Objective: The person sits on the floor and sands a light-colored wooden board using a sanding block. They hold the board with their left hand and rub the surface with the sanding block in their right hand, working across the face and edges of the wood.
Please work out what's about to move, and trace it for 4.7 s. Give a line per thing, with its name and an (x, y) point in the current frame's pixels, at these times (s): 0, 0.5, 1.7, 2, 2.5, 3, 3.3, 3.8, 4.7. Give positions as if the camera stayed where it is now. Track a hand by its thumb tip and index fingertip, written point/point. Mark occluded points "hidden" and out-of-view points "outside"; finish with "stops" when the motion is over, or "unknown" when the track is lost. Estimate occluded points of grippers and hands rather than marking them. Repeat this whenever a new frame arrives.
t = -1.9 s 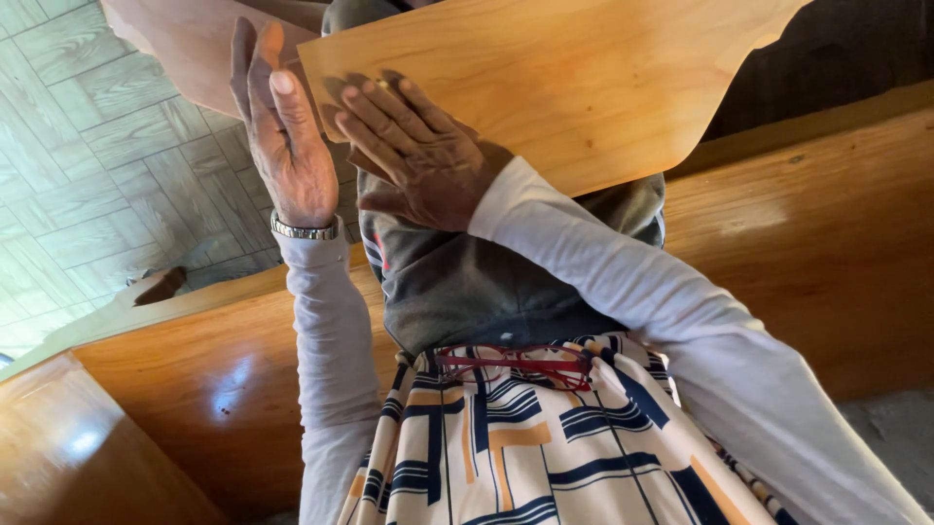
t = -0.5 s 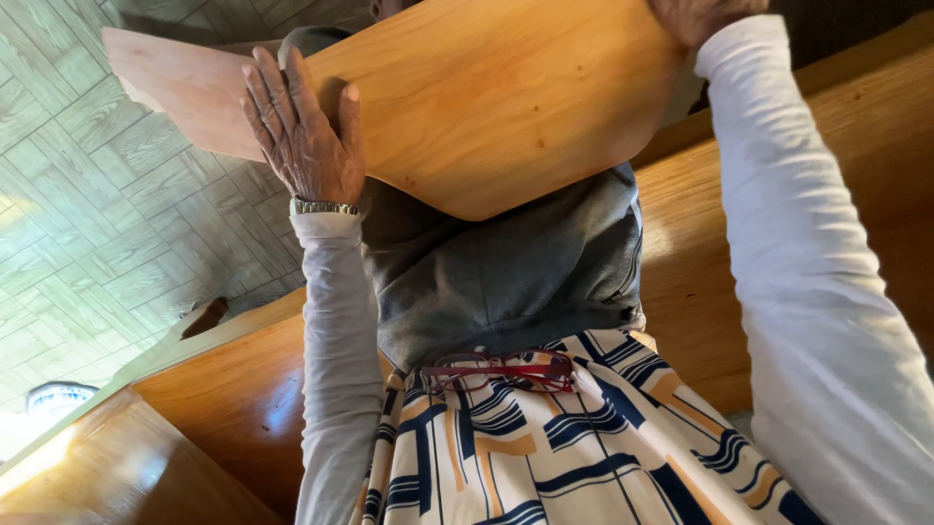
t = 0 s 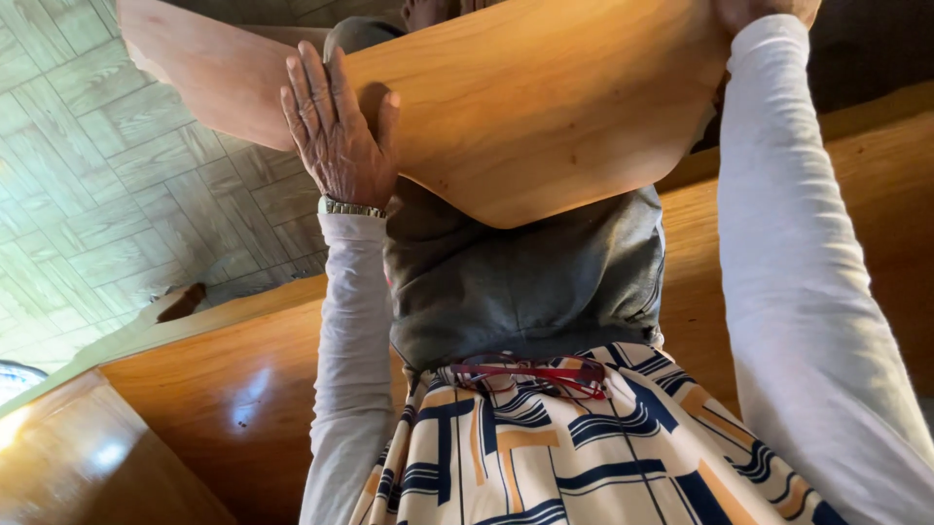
light-colored shaped wooden board: (533, 102) (523, 102) (569, 70) (564, 80) (545, 85) (542, 91) (535, 92) (528, 95) (543, 84)
left hand: (392, 93)/(330, 49) (358, 115)/(297, 74) (335, 119)/(301, 74) (374, 99)/(338, 57) (379, 93)/(339, 45) (385, 87)/(323, 38) (374, 100)/(314, 51) (286, 129)/(267, 94) (400, 92)/(356, 41)

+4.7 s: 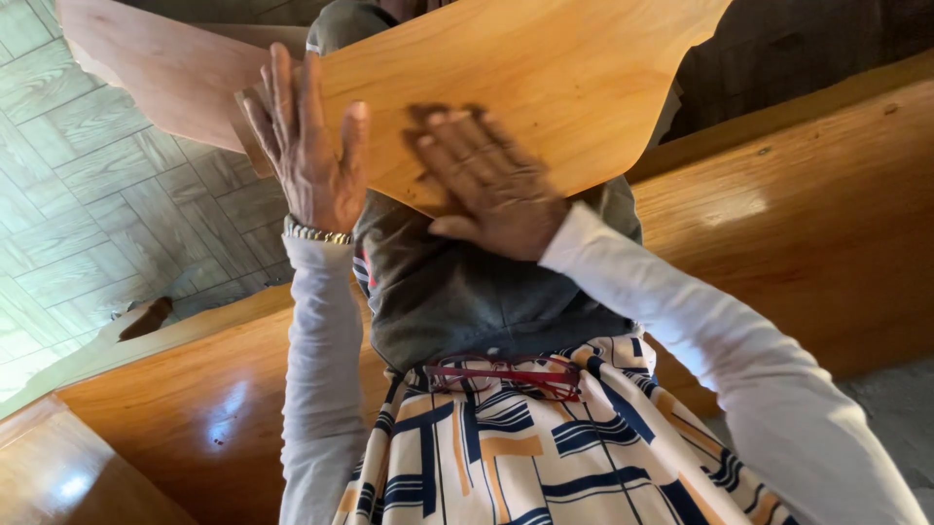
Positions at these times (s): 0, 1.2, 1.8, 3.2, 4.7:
light-colored shaped wooden board: (504, 95) (477, 118) (485, 90) (501, 99) (517, 89)
small brown sanding block: hidden hidden (404, 81) hidden (341, 131)
left hand: (358, 106)/(308, 55) (375, 127)/(298, 73) (253, 178)/(194, 134) (356, 100)/(281, 50) (174, 99)/(156, 55)
right hand: (424, 230)/(414, 141) outside (318, 111)/(318, 16) unknown

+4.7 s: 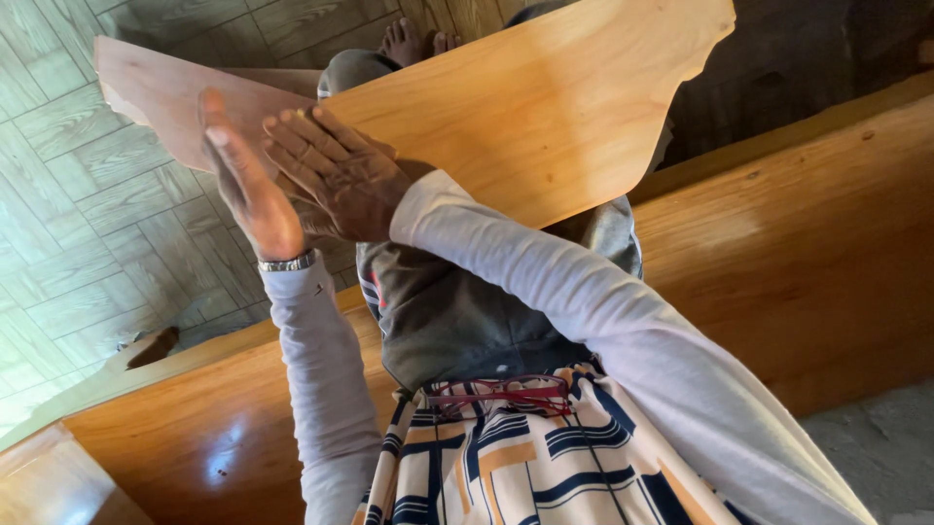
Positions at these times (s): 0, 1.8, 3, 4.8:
light-colored shaped wooden board: (518, 124) (506, 128) (499, 124) (537, 121)
left hand: (215, 135)/(199, 98) (364, 119)/(313, 76) (267, 187)/(214, 146) (514, 207)/(530, 186)
right hand: (289, 217)/(267, 145) outside (290, 217)/(265, 152) unknown

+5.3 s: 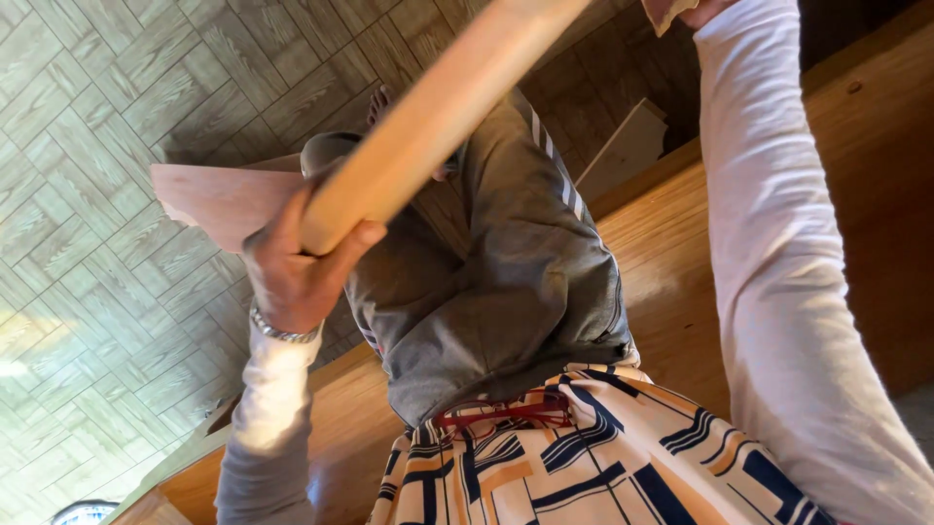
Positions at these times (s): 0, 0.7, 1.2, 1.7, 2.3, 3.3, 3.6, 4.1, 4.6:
light-colored shaped wooden board: (438, 109) (430, 141) (452, 108) (432, 131) (418, 135) (405, 133) (410, 137) (392, 167) (374, 181)
small brown sanding block: hidden hidden hidden hidden hidden outside (579, 11) (504, 97) hidden
left hand: (369, 226)/(337, 188) (321, 112)/(325, 121) (303, 104)/(311, 129) (306, 99)/(316, 126) (315, 125)/(295, 126) (288, 271)/(293, 274) (269, 273)/(280, 284) (229, 265)/(251, 245) (167, 320)/(225, 252)

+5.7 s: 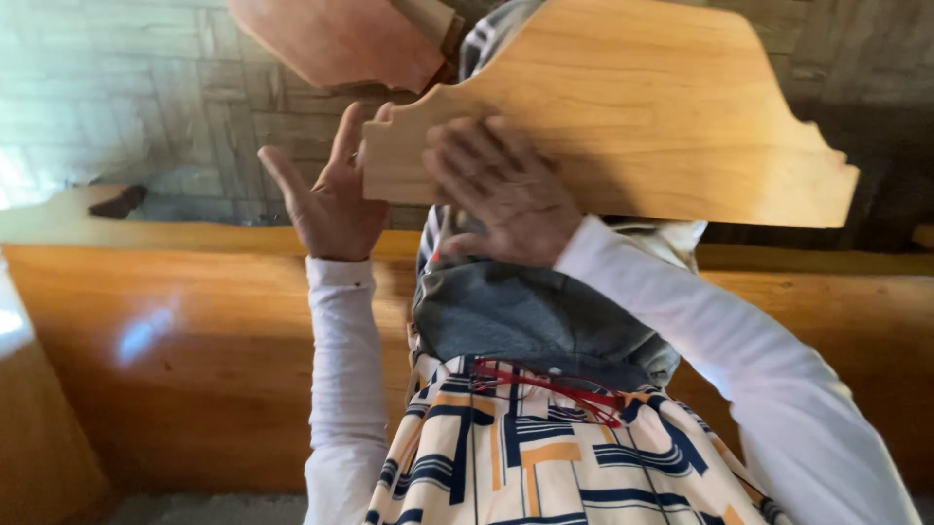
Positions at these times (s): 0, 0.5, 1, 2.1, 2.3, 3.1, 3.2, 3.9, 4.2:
light-colored shaped wooden board: (620, 124) (633, 118) (627, 127) (661, 123) (665, 128) (640, 131) (634, 123) (639, 131) (637, 143)
left hand: (267, 154)/(360, 107) (277, 149)/(369, 98) (384, 136)/(391, 106) (416, 112)/(401, 52) (531, 97)/(504, 36) (549, 91)/(517, 25) (549, 89)/(512, 20) (531, 76)/(504, 20) (538, 82)/(506, 21)
right hand: (446, 259)/(428, 156) (351, 181)/(334, 93) outside (426, 101)/(439, 27) (548, 28)/outside (724, 121)/(796, 88) (669, 86)/(735, 43) unknown

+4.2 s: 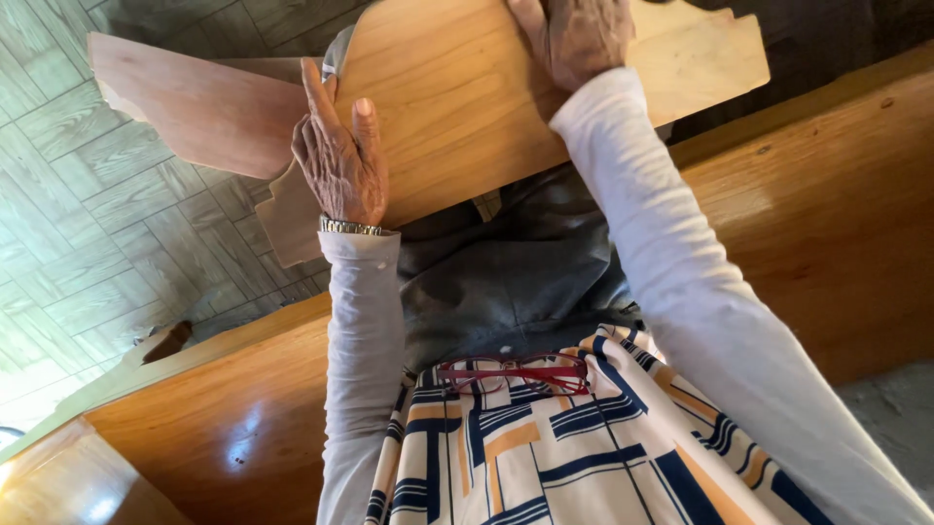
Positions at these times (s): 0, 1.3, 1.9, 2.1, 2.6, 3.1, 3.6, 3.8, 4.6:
light-colored shaped wooden board: (489, 109) (505, 99) (525, 89) (527, 92) (502, 104) (453, 107) (420, 122) (428, 123) (474, 94)
small brown sanding block: hidden (703, 46) (474, 98) (485, 77) (701, 47) (712, 25) (470, 101) (351, 189) hidden
left hand: (361, 105)/(304, 69) (343, 112)/(297, 74) (335, 105)/(289, 70) (341, 110)/(297, 76) (351, 114)/(301, 73) (293, 193)/(233, 169) (162, 258)/(190, 190) (162, 281)/(191, 216) (203, 240)/(192, 193)
right hand: outside/(549, 2) (658, 27)/outside (429, 116)/(449, 39) (434, 93)/(467, 18) (655, 33)/(688, 4) (674, 24)/outside (437, 138)/(441, 54) (328, 246)/(298, 158) (335, 269)/(288, 202)

